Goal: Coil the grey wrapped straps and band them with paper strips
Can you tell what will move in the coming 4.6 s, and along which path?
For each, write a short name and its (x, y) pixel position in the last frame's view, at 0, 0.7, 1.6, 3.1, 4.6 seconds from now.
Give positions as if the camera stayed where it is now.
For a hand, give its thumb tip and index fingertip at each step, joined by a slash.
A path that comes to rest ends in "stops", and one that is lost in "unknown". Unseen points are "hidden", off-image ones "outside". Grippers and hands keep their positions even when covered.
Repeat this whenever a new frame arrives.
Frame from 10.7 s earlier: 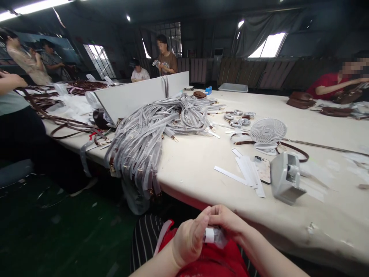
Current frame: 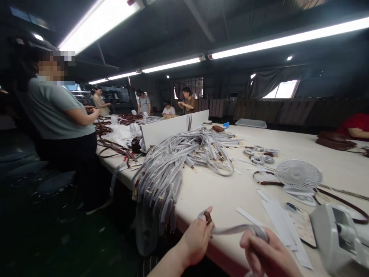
grey wrapped strap with gold clasps: (232, 229) (214, 232) (195, 211) outside outside
left hand: (210, 222)/(214, 214) (209, 214)/(215, 251) (163, 205)/(169, 205) outside outside
right hand: (249, 229)/(241, 243) (216, 243)/(209, 231) (221, 233)/(223, 243) outside outside

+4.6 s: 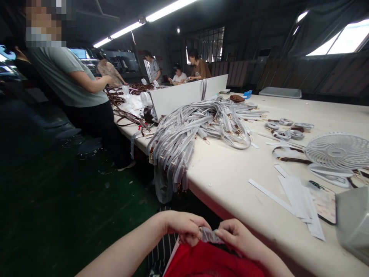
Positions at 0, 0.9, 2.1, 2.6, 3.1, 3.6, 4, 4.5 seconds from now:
grey wrapped strap with gold clasps: (210, 235) (225, 202) (209, 203) (188, 180) (215, 198) (189, 161) (216, 189) (210, 211)
left hand: (210, 245)/(213, 242) (211, 200)/(214, 204) (203, 182)/(212, 210) (195, 182)/(194, 168) (203, 173)/(218, 202) (167, 134)/(187, 138) (224, 205)/(213, 189) (211, 188)/(215, 220)
right hand: (213, 231)/(223, 245) (244, 209)/(235, 221) (209, 219)/(202, 202) unknown

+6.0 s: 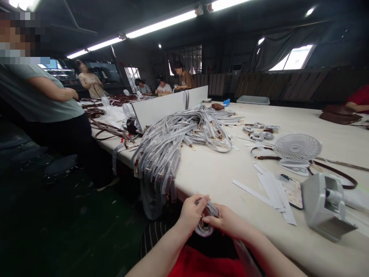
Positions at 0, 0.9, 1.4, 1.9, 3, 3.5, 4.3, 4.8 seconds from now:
grey wrapped strap with gold clasps: (206, 218) (198, 230) (201, 230) (199, 223) (195, 211) (203, 215) (204, 235) (218, 273)
left hand: (209, 196)/(210, 202) (209, 211)/(208, 218) (215, 214)/(209, 202) (209, 199)/(209, 202) (201, 186)/(201, 193) (196, 190)/(200, 199) (199, 207)/(202, 218) (218, 242)/(221, 252)
right hand: (204, 218)/(205, 217) (211, 216)/(211, 224) (207, 208)/(213, 216) (213, 203)/(213, 216) (208, 206)/(205, 208) (204, 213)/(201, 219) (208, 224)/(206, 237) (225, 244)/(223, 251)

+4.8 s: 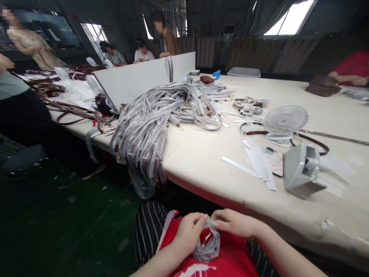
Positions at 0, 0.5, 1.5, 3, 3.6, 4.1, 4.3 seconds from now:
grey wrapped strap with gold clasps: (207, 241) (202, 241) (203, 240) (205, 231) (205, 241) stops
white paper strip: (240, 167) (239, 162) (230, 171) (231, 170) (217, 221) (217, 233) (217, 234)
left hand: (206, 215)/(210, 222) (201, 222)/(198, 230) (202, 220)/(205, 225) (203, 217)/(205, 225) (207, 218)/(209, 226) (208, 213)/(209, 226) (209, 215)/(211, 226)
right hand: (213, 218)/(211, 222) (244, 167)/(245, 167) (238, 174)/(239, 177) (237, 172)/(238, 177) (229, 201)/(223, 210) (228, 236)/(232, 239) (230, 238)/(235, 249)

